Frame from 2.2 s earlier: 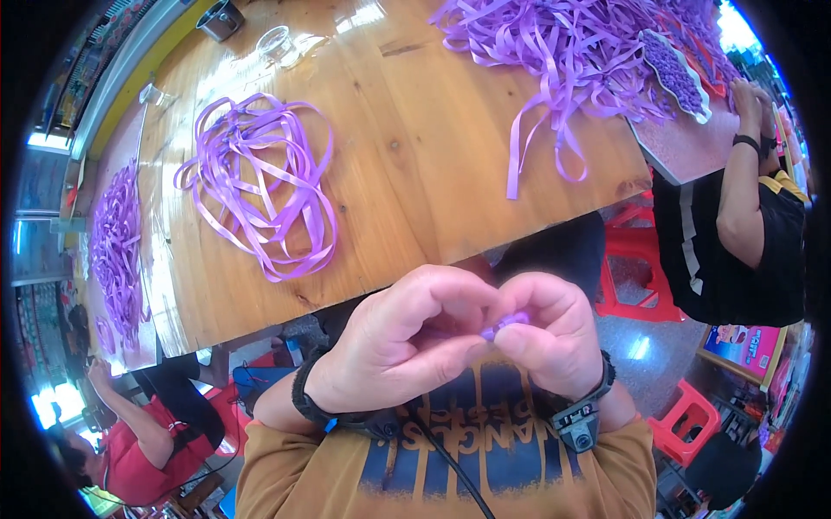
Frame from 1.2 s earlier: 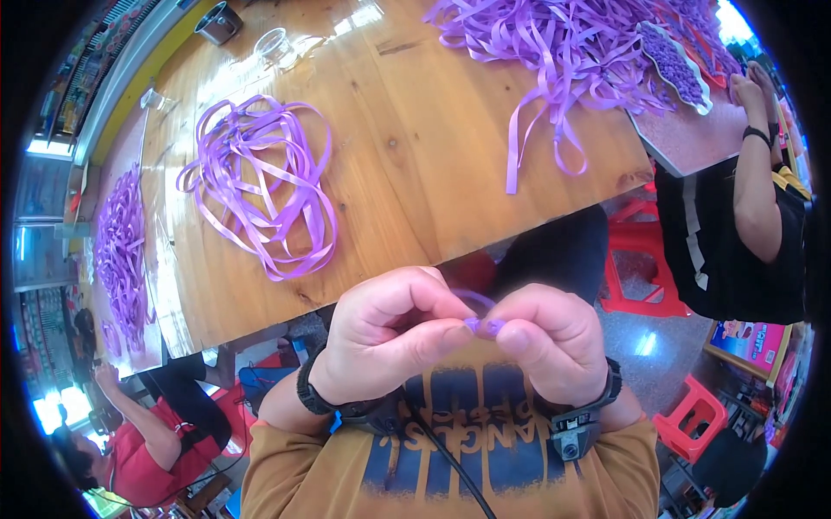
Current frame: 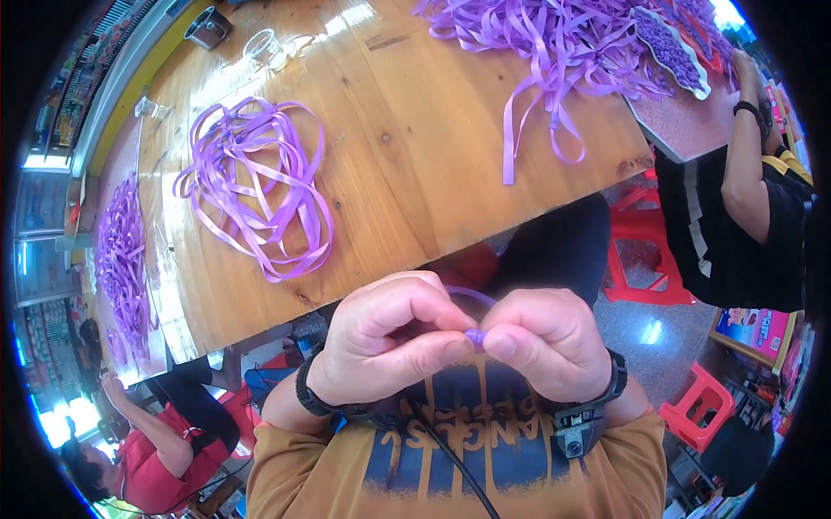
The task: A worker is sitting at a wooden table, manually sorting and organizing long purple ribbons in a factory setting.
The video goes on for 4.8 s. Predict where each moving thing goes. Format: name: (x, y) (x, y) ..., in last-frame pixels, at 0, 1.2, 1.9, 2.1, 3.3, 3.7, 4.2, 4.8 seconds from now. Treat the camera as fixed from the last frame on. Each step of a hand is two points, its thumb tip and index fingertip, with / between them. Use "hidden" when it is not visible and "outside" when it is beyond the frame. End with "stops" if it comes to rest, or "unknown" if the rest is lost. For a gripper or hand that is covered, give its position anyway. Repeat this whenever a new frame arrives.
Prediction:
purple ribbon: (475, 336) (468, 330) (472, 336) (473, 339) (465, 321) (437, 294) (265, 211) hidden
left hand: (470, 353)/(462, 330) (456, 337)/(454, 324) (464, 343)/(459, 334) (465, 346)/(462, 338) (464, 330)/(462, 315) (312, 297)/(322, 230) (151, 200)/(154, 173) (463, 241)/(466, 192)
right hand: (489, 341)/(486, 350) (483, 330)/(484, 337) (487, 328)/(497, 347) (486, 329)/(501, 353) (484, 301)/(471, 344) (577, 265)/(555, 210) (570, 226)/(537, 145) (494, 290)/(486, 256)

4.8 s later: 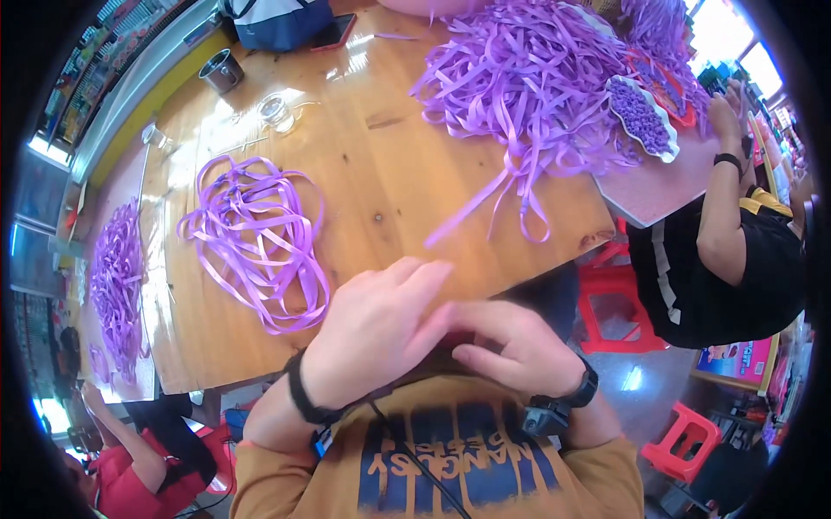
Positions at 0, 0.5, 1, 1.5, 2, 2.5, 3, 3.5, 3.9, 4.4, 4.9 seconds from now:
purple ribbon: (474, 205) (459, 199) (470, 208) (495, 264) (367, 333) (336, 295) (497, 333) (429, 349) (451, 325) (468, 324) (443, 337)
left hand: (439, 312)/(443, 272) (431, 304)/(431, 273) (439, 275)/(421, 263) (438, 404)/(428, 402) (118, 412)/(137, 432) (123, 375)/(130, 376) (324, 394)/(314, 389) (398, 357)/(391, 349) (265, 118)/(257, 110) (266, 113)/(250, 100) (418, 360)/(426, 329)
right hand: (464, 353)/(458, 324) (523, 345)/(512, 335) (488, 347)/(478, 341) (506, 347)/(496, 303) (475, 285)/(474, 276) (495, 268)/(484, 267) (709, 292)/(701, 269) (426, 359)/(409, 327) (458, 321)/(456, 317) (485, 325)/(479, 320) (454, 339)/(456, 333)

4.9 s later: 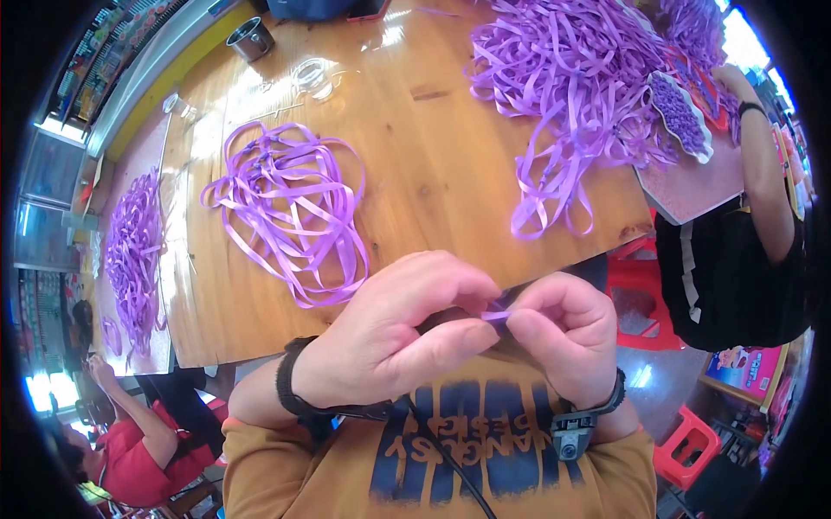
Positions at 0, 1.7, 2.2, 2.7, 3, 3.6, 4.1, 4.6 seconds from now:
purple ribbon: (497, 315) (496, 345) (498, 371) (497, 356) (502, 351) (510, 346) (512, 349) (493, 344)
left hand: (486, 338)/(488, 306) (481, 351)/(487, 350) (492, 367)/(494, 358) (490, 362)/(491, 348) (487, 359)/(489, 342) (490, 344)/(499, 329) (493, 351)/(503, 340) (472, 349)/(478, 341)
right hand: (515, 318)/(516, 311) (509, 348)/(504, 332) (513, 366)/(504, 360) (510, 359)/(512, 351) (509, 355)/(515, 347) (522, 339)/(530, 337) (517, 342)/(525, 336) (500, 352)/(503, 341)

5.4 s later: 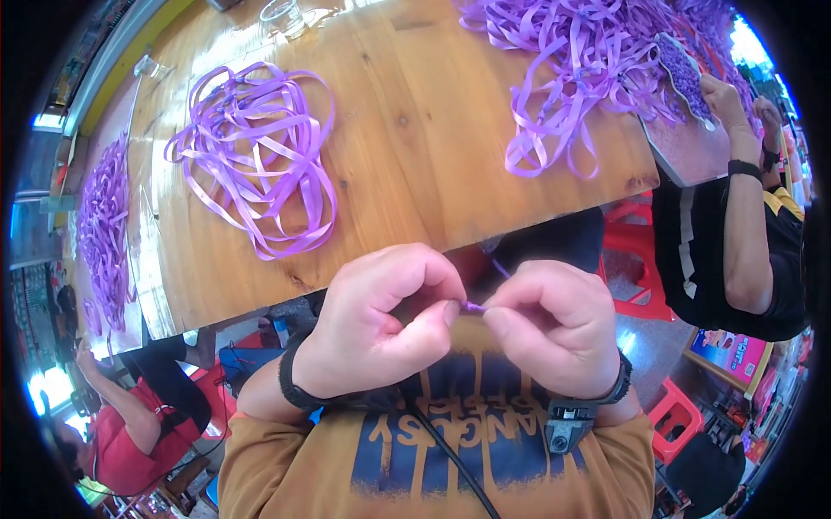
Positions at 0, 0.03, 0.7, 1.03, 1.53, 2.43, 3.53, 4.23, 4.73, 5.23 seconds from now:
purple ribbon: (474, 308) (474, 307) (485, 273) (503, 314) (506, 301) (386, 194) (425, 282) (442, 272) (403, 313) (481, 240)
left hand: (438, 312)/(446, 293) (439, 313)/(446, 290) (439, 306)/(449, 299) (515, 341)/(530, 272) (346, 333)/(351, 322) (313, 292)/(316, 283) (394, 302)/(394, 295) (409, 311)/(408, 284) (385, 339)/(384, 332) (405, 323)/(405, 313)
right hand: (499, 313)/(502, 307) (499, 314)/(502, 308) (486, 317)/(489, 316) (514, 324)/(506, 312) (770, 241)/(763, 238) (682, 249)/(699, 97) (429, 303)/(411, 276) (428, 304)/(429, 292) (419, 314)/(412, 295) (433, 305)/(420, 272)

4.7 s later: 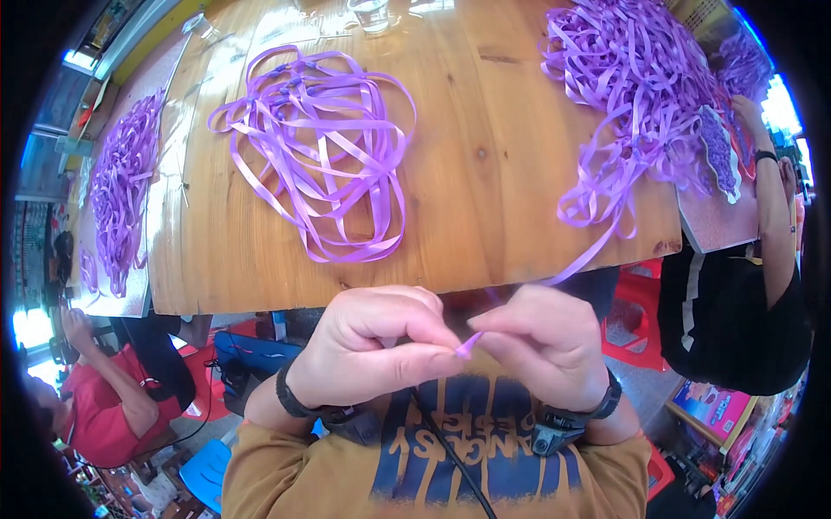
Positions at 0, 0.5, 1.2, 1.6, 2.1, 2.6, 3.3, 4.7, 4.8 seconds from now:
purple ribbon: (474, 340) (552, 283) (494, 363) (491, 361) (511, 347) (524, 351) (519, 362) (542, 321) (540, 328)
left hand: (455, 362)/(456, 355) (472, 349)/(471, 339) (482, 367)/(483, 363) (487, 374)/(489, 360) (489, 348)/(505, 337) (505, 346)/(511, 332) (509, 353)/(511, 348) (480, 366)/(502, 354) (486, 379)/(513, 345)
right hand: (484, 342)/(483, 324) (496, 335)/(496, 304) (503, 358)/(501, 352) (510, 364)/(508, 363) (515, 345)/(529, 338) (535, 339)/(547, 338) (531, 352)/(541, 355) (530, 374)/(537, 369) (541, 369)/(551, 364)

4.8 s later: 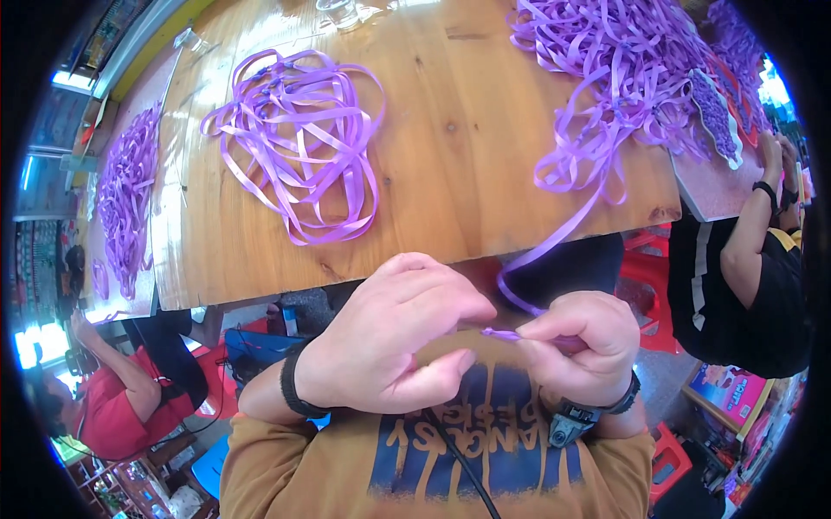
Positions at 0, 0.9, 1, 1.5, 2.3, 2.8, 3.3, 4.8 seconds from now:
purple ribbon: (514, 298) (528, 304) (523, 305) (526, 296) (498, 331) (542, 293) (591, 256) (564, 311)
left hand: (458, 354)/(484, 317) (439, 426)/(444, 413) (436, 425)/(444, 412) (422, 421)/(428, 411) (409, 326)/(423, 264) (477, 318)/(471, 322) (492, 308)/(487, 287) (320, 309)/(324, 290)
right hand: (518, 344)/(528, 337) (496, 424)/(495, 415) (493, 424)/(493, 414) (481, 419)/(479, 408) (494, 348)/(479, 330) (503, 339)/(489, 302) (506, 307)/(490, 295) (607, 315)/(604, 314)

